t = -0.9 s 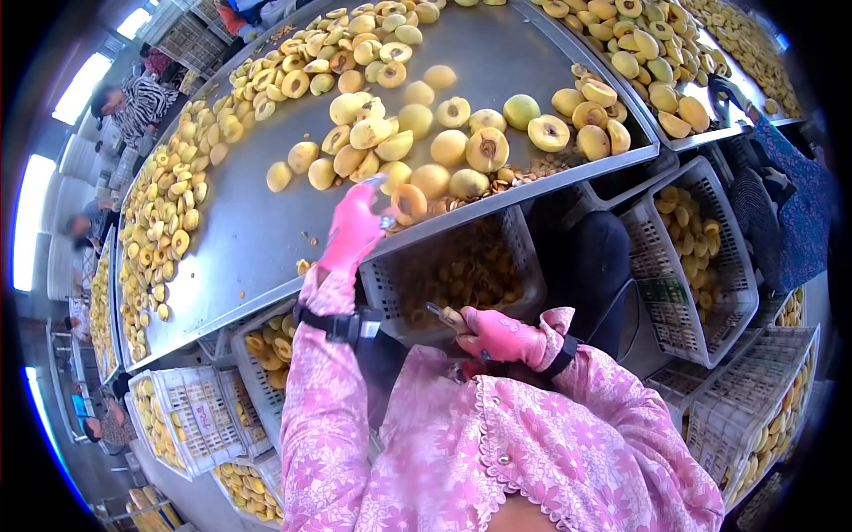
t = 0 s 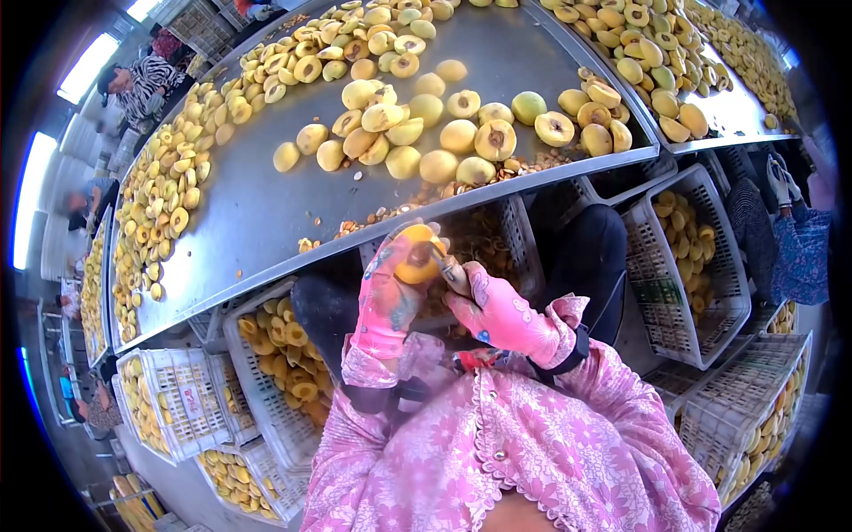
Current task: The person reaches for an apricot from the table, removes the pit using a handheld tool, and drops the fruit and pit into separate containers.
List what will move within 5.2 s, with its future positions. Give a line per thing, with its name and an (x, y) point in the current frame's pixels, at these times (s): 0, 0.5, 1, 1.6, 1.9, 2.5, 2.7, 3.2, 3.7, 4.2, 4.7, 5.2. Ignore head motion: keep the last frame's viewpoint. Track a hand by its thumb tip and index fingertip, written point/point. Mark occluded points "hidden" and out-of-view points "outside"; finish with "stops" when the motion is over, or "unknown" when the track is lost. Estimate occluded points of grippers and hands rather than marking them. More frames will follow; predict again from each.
metal pitting tool with wooden handle: (451, 271) (454, 270) (452, 277) (448, 286) (448, 291) (455, 285) (461, 276) (462, 271) (476, 253) (460, 254) (470, 275) (464, 279)
orange-yellow apricot half: (418, 254) (433, 265) (442, 267) (439, 271) (438, 274) (435, 261) (397, 265) hidden hidden hidden hidden hidden
yellow apricot half: (438, 166) (438, 166) (438, 166) (438, 166) (438, 166) (438, 166) (438, 166) (438, 166) (406, 176) (421, 243) (427, 260) (436, 269)
left hand: (399, 239)/(416, 222) (416, 242)/(425, 231) (429, 242)/(433, 239) (432, 250)/(436, 247) (434, 256)/(439, 251) (420, 239)/(432, 231) (386, 241)/(386, 234) (417, 174)/(415, 143) (382, 154)/(418, 157) (412, 239)/(433, 222) (423, 250)/(428, 237) (421, 250)/(434, 238)
right hand: (451, 300)/(458, 283) (455, 302)/(465, 287) (459, 299)/(457, 296) (456, 315)/(459, 307) (453, 318)/(455, 320) (457, 307)/(469, 315) (462, 303)/(467, 307) (458, 297)/(467, 302) (473, 284)/(471, 279) (454, 283)/(452, 274) (470, 304)/(469, 287) (462, 309)/(467, 294)

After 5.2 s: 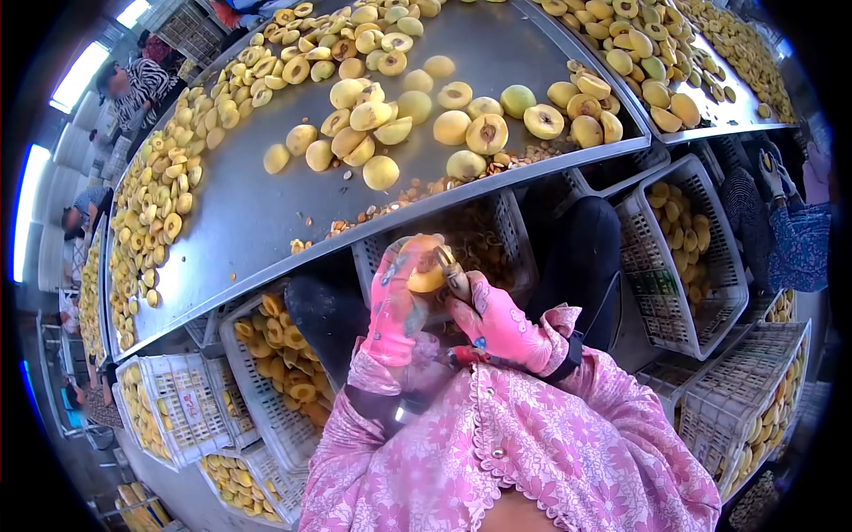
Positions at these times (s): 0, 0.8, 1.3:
left hand: (410, 247)/(423, 234) (421, 242)/(429, 234) (430, 253)/(437, 250)
right hand: (453, 305)/(458, 290) (446, 302)/(447, 276) (449, 316)/(455, 317)

